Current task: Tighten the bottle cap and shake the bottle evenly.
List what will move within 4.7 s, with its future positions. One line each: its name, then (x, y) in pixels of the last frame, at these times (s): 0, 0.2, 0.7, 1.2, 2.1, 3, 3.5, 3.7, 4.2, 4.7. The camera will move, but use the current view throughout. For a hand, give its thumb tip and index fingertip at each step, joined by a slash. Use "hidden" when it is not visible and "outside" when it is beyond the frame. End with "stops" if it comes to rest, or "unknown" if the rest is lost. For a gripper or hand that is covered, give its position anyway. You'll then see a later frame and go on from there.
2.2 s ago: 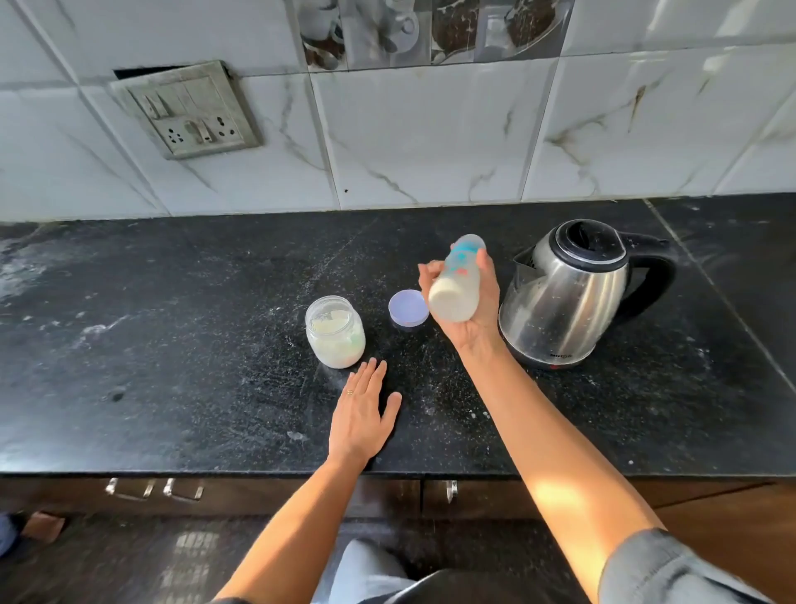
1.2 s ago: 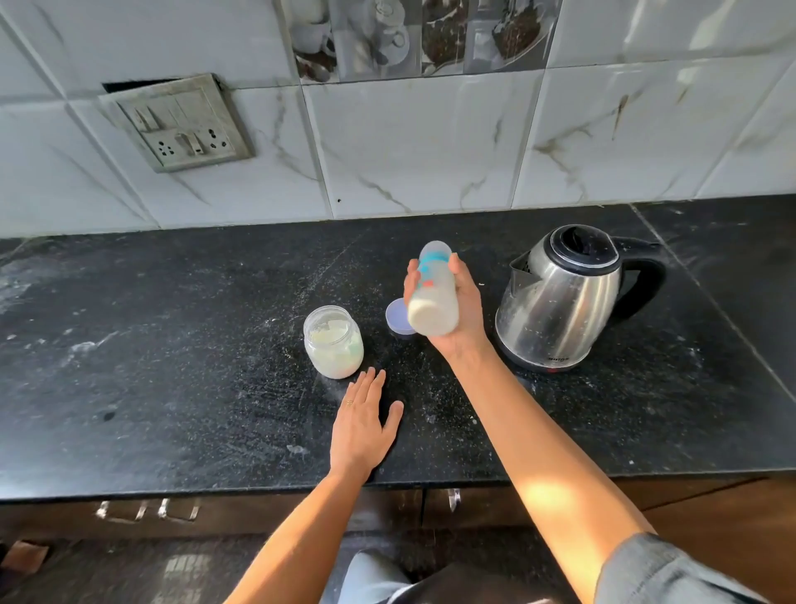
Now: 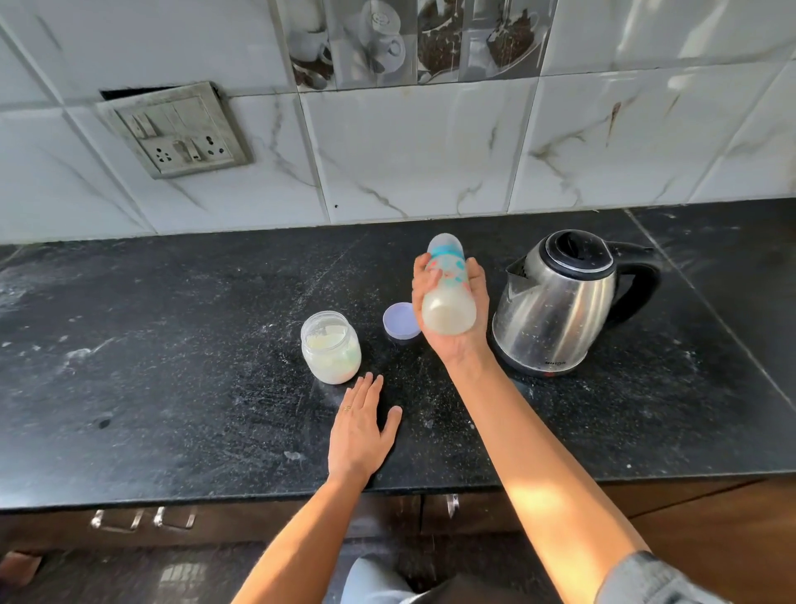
baby bottle with blue collar: (448, 285) (443, 291) (445, 290) (447, 288) (438, 298) (442, 302) (442, 296) (443, 298) (437, 298) (435, 307)
right hand: (460, 256)/(418, 257) (448, 256)/(409, 257) (444, 253)/(411, 252) (456, 254)/(419, 256) (444, 269)/(411, 272) (444, 265)/(411, 269) (454, 266)/(419, 267) (452, 267)/(418, 266) (444, 267)/(411, 268) (437, 279)/(409, 263)

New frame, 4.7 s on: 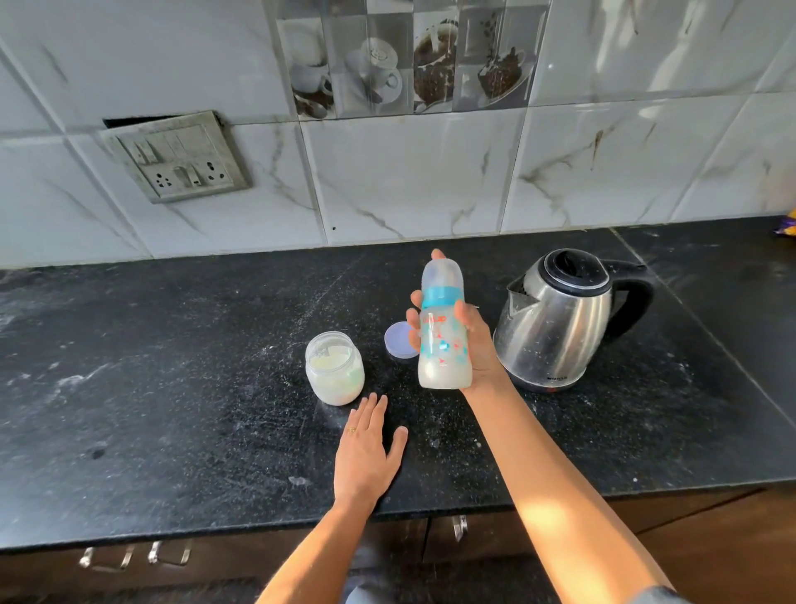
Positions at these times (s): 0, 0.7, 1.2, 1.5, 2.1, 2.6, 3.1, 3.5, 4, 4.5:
baby bottle with blue collar: (444, 325) (444, 299) (447, 319) (443, 314) (445, 315) (453, 334) (448, 346) (454, 350) (448, 342) (456, 343)
right hand: (447, 298)/(417, 283) (460, 267)/(426, 265) (457, 278)/(424, 270) (453, 277)/(414, 277) (449, 278)/(414, 278) (459, 299)/(423, 305) (463, 310)/(433, 315) (459, 315)/(429, 321) (458, 306)/(429, 309) (455, 305)/(423, 310)

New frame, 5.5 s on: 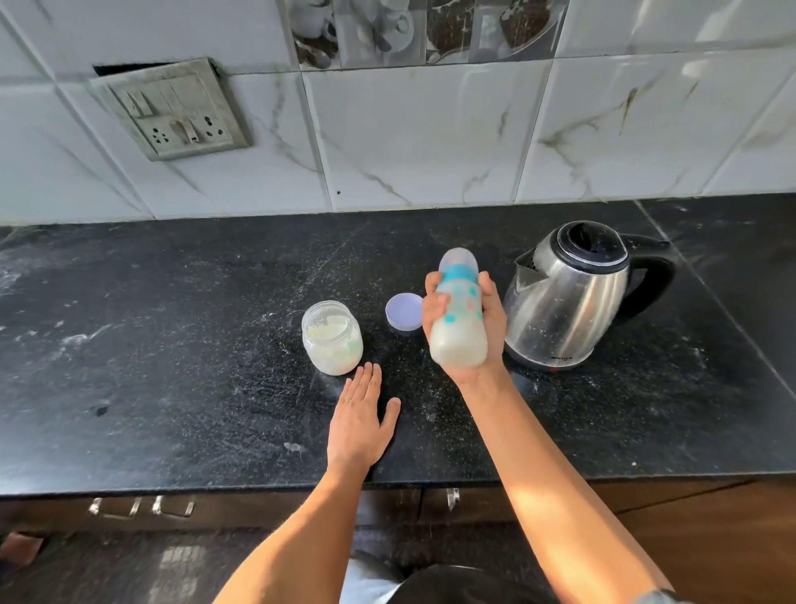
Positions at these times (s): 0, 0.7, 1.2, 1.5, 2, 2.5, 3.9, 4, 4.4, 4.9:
baby bottle with blue collar: (458, 309) (443, 305) (459, 312) (457, 308) (447, 304) (452, 297) (457, 294) (456, 300) (448, 320) (476, 293)
right hand: (467, 269)/(433, 273) (452, 278)/(412, 266) (459, 273)/(424, 272) (464, 276)/(436, 273) (459, 274)/(427, 270) (449, 266)/(422, 257) (469, 261)/(434, 254) (467, 264)/(435, 256) (449, 278)/(422, 263) (488, 257)/(452, 256)

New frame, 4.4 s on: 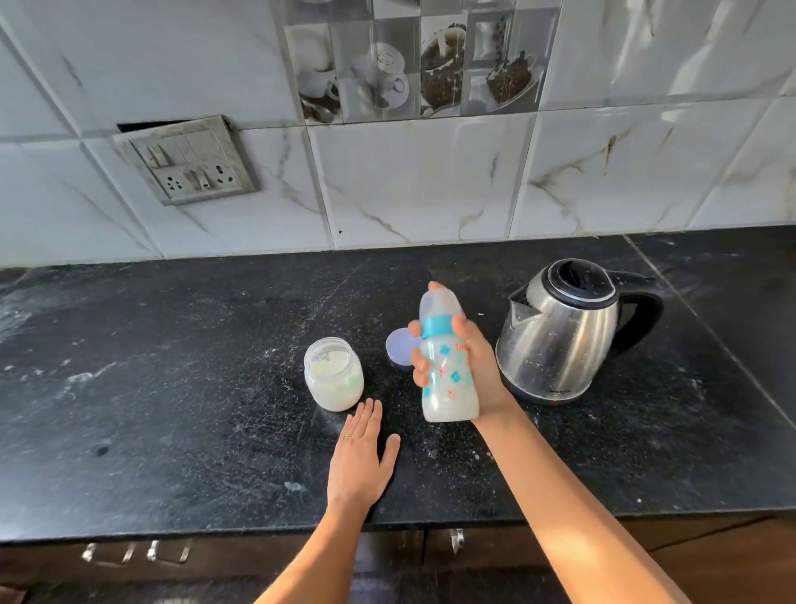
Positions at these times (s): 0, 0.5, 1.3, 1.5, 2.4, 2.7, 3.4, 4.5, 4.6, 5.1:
baby bottle with blue collar: (445, 356) (471, 329) (460, 336) (462, 325) (433, 345) (433, 350) (429, 365) (437, 330) (440, 323) (426, 358)
right hand: (445, 316)/(420, 302) (482, 296)/(448, 294) (469, 293)/(442, 298) (473, 283)/(445, 285) (432, 302)/(417, 281) (433, 307)/(418, 292) (420, 328)/(422, 291) (431, 296)/(439, 267) (439, 290)/(447, 263) (412, 323)/(418, 286)

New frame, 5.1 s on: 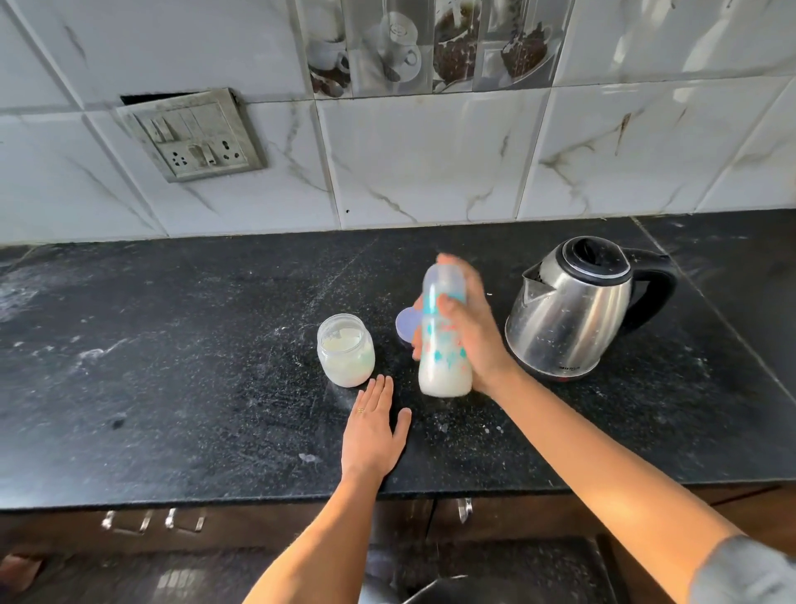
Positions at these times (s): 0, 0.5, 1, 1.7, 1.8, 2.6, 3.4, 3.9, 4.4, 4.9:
baby bottle with blue collar: (444, 331) (451, 312) (441, 329) (451, 306) (440, 324) (430, 336) (435, 363) (444, 326) (444, 338) (456, 353)
right hand: (432, 296)/(437, 260) (449, 278)/(458, 250) (431, 294)/(436, 262) (448, 274)/(453, 246) (433, 289)/(437, 258) (417, 307)/(423, 267) (418, 332)/(421, 288) (440, 295)/(452, 260) (436, 305)/(441, 267) (445, 318)/(445, 275)

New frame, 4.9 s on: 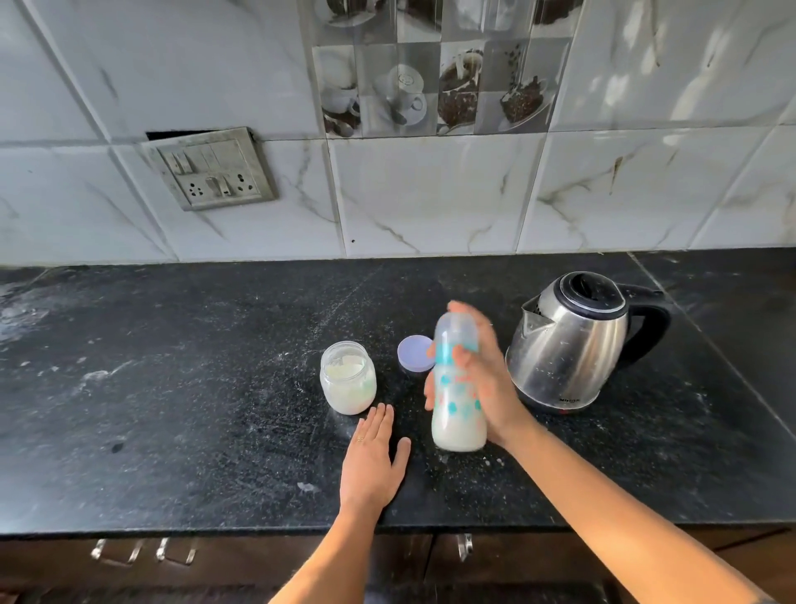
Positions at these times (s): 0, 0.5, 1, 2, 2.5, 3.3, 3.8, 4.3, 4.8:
baby bottle with blue collar: (458, 382) (488, 340) (463, 403) (458, 383) (461, 351) (468, 323) (458, 322) (461, 315) (450, 354)
right hand: (447, 348)/(447, 306) (494, 305)/(494, 284) (447, 368)/(446, 325) (445, 351)/(447, 310) (474, 317)/(468, 279) (483, 279)/(432, 281) (476, 281)/(430, 277) (477, 273)/(445, 278) (459, 314)/(430, 312)

